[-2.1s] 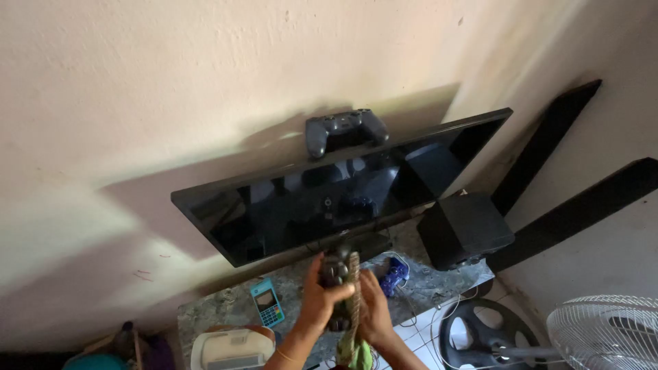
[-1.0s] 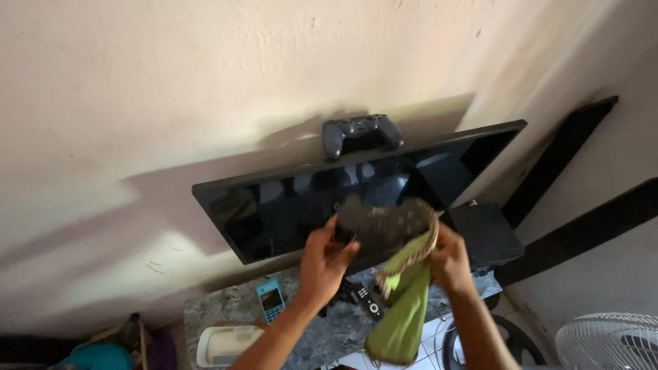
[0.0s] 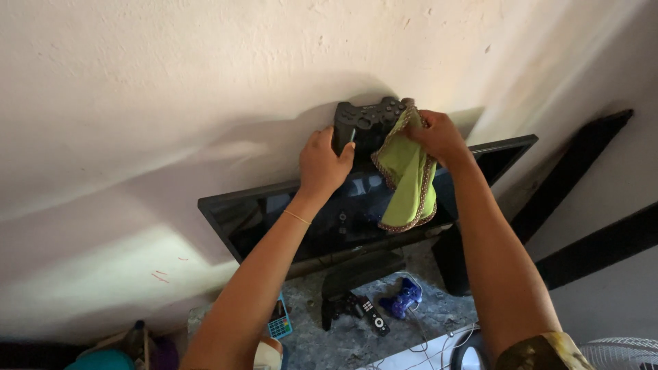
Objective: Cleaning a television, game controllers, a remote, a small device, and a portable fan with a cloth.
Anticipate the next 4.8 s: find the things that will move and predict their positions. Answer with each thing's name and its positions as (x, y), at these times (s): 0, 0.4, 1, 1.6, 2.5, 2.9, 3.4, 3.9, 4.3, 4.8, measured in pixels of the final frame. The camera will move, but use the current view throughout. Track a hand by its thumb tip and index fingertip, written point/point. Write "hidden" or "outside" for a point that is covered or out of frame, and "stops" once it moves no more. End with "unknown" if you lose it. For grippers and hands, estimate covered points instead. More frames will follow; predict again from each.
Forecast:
green cloth with brown trim: (407, 175) (406, 172) (437, 182) (464, 195) (432, 211) (415, 211) (420, 207) (426, 206) (444, 210) (401, 234)
black game controller: (370, 120) (367, 119) (414, 124) (440, 131) (403, 145) (393, 149) (397, 149) (409, 145) stops
left hand: (352, 145)/(336, 130) (352, 144)/(333, 131) (396, 156)/(372, 112) (399, 160)/(374, 125) (343, 179)/(334, 155) (341, 182)/(331, 158) (340, 182)/(330, 157) (343, 184)/(332, 155) (348, 179)/(330, 147) (415, 246)/(387, 194)
right hand: (405, 129)/(404, 124) (398, 136)/(400, 127) (436, 140)/(463, 102) (465, 156)/(470, 121) (419, 146)/(429, 149) (407, 153)/(418, 141) (413, 164)/(429, 133) (434, 174)/(437, 138) (474, 179)/(467, 149) (413, 210)/(399, 186)

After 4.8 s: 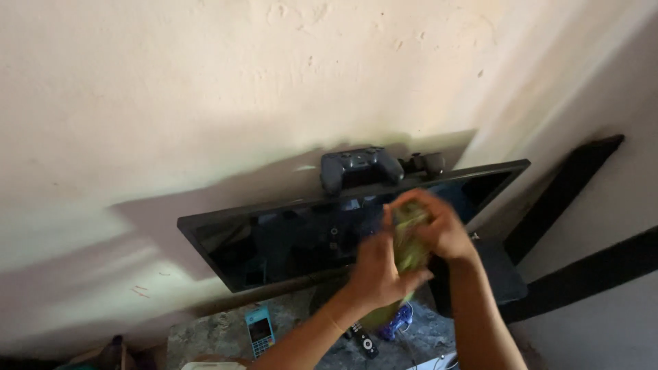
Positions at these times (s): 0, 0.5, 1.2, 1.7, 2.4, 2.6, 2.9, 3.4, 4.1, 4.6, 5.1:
green cloth with brown trim: (405, 252) (369, 263) (368, 257) (382, 233) (384, 202) (385, 202) (388, 203) (397, 253) (386, 350) outside outside
black game controller: (424, 164) (410, 161) (401, 165) (410, 161) (408, 162) (409, 162) (413, 162) (419, 169) stops
left hand: (419, 265)/(391, 212) (376, 264)/(370, 226) (373, 263)/(367, 229) (374, 260)/(372, 232) (369, 219)/(368, 208) (368, 221)/(366, 209) (369, 222)/(366, 211) (382, 272)/(386, 253) (381, 328)/(372, 331) (320, 333)/(307, 322) (332, 341)/(318, 324)
right hand: (417, 227)/(402, 202) (408, 154)/(427, 147) (405, 160)/(420, 149) (401, 158)/(434, 146) (398, 155)/(430, 145) (396, 156)/(430, 144) (402, 155)/(437, 147) (391, 266)/(389, 256) (386, 327)/(385, 324) outside outside

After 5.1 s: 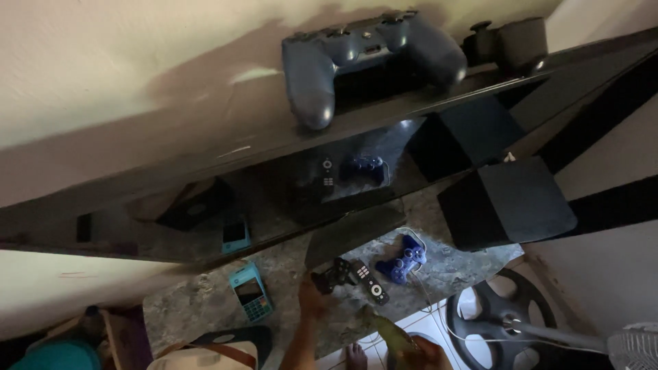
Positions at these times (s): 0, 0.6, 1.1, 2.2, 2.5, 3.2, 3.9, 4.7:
green cloth with brown trim: (393, 335) (386, 314) (420, 319) (362, 287) (413, 302) (409, 297) (360, 348) (366, 318)
black game controller: (333, 276) (346, 280) (337, 302) (320, 307) (314, 313) (324, 316) (340, 295) (335, 289)
left hand: (336, 291)/(319, 274) (343, 313)/(322, 269) (327, 365)/(317, 285) (331, 340)/(333, 282) (324, 350)/(323, 290) (316, 359)/(328, 295) (339, 348)/(327, 276) (319, 341)/(315, 270)
right hand: (404, 367)/(404, 358) (411, 284)/(401, 280) (459, 299)/(436, 269) (360, 310)/(352, 275) (369, 316)/(347, 293) (415, 285)/(412, 258) (395, 275)/(373, 256) (405, 251)/(384, 237)

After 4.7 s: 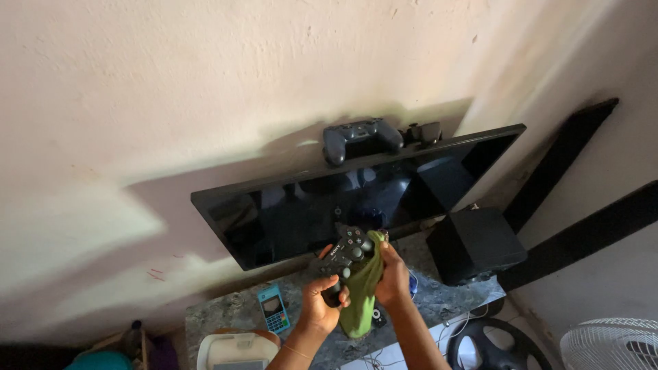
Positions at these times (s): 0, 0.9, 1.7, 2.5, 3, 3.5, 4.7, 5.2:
green cloth with brown trim: (362, 288) (390, 265) (355, 288) (366, 316) (368, 292) (359, 313) (366, 321) (361, 331)
black game controller: (342, 257) (338, 258) (342, 258) (331, 270) (322, 254) (321, 263) (335, 274) (342, 271)
left hand: (334, 278)/(331, 247) (342, 279)/(332, 244) (337, 280)/(329, 245) (312, 250)/(331, 253) (307, 243)/(324, 239) (298, 246)/(323, 246) (335, 265)/(335, 273) (347, 267)/(344, 256)
right hand: (386, 243)/(373, 236) (368, 253)/(368, 244) (363, 265)/(367, 253) (353, 276)/(348, 267) (341, 289)/(342, 278) (360, 267)/(357, 258) (352, 273)/(351, 265) (356, 280)/(345, 269)

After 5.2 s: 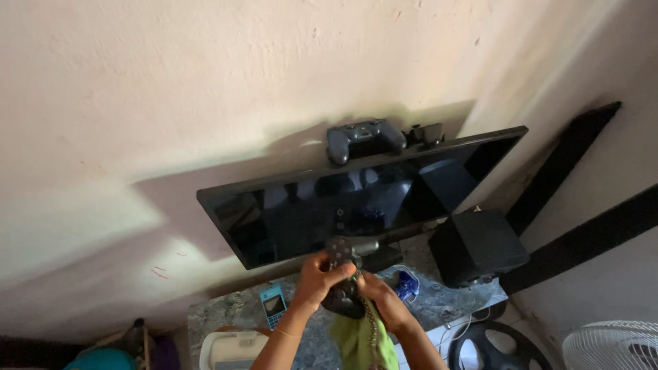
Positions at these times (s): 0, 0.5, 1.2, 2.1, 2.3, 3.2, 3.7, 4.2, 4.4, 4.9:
green cloth with brown trim: (363, 334) (359, 329) (359, 310) (358, 277) (365, 299) (370, 291) (392, 286) (402, 297) (376, 285) (395, 289)
black game controller: (345, 273) (348, 250) (337, 243) (339, 245) (337, 240) (328, 269) (327, 287) (329, 284) (318, 269) (318, 269)
left hand: (350, 269)/(347, 259) (356, 265)/(332, 247) (336, 260)/(309, 233) (338, 265)/(311, 233) (334, 261)/(307, 222) (306, 249)/(324, 240) (310, 255)/(338, 261) (342, 284)/(348, 242) (321, 249)/(310, 230) (301, 238)/(297, 239)
right hand: (359, 282)/(348, 271) (339, 291)/(348, 266) (356, 286)/(355, 280) (366, 260)/(367, 251) (371, 266)/(370, 254) (344, 302)/(352, 266) (346, 280)/(344, 271) (357, 256)/(361, 244) (353, 285)/(367, 259) (339, 301)/(352, 256)

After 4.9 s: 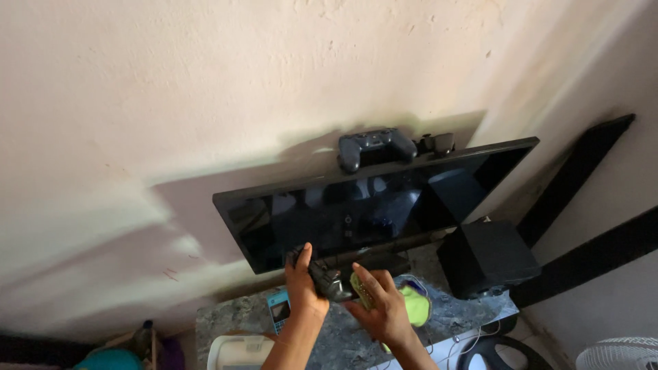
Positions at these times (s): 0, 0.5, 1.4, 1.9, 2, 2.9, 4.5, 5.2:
green cloth with brown trim: (401, 300) (400, 303) (453, 195) (455, 190) (456, 189) (458, 191) (466, 199) outside
black game controller: (325, 277) (374, 241) (423, 122) (417, 128) (416, 128) (418, 131) (424, 135) (435, 141)
left hand: (309, 246)/(305, 247) (342, 238)/(338, 231) (406, 145)/(393, 149) (408, 142)/(388, 149) (409, 139)/(381, 120) (404, 154)/(400, 127) (407, 159)/(409, 129) (360, 312)/(353, 289)
right hand: (344, 310)/(359, 265) (401, 267)/(417, 238) (460, 127)/(462, 120) (446, 131)/(455, 121) (445, 131)/(455, 121) (449, 136)/(458, 129) (475, 136)/(487, 134) (409, 344)/(410, 345)

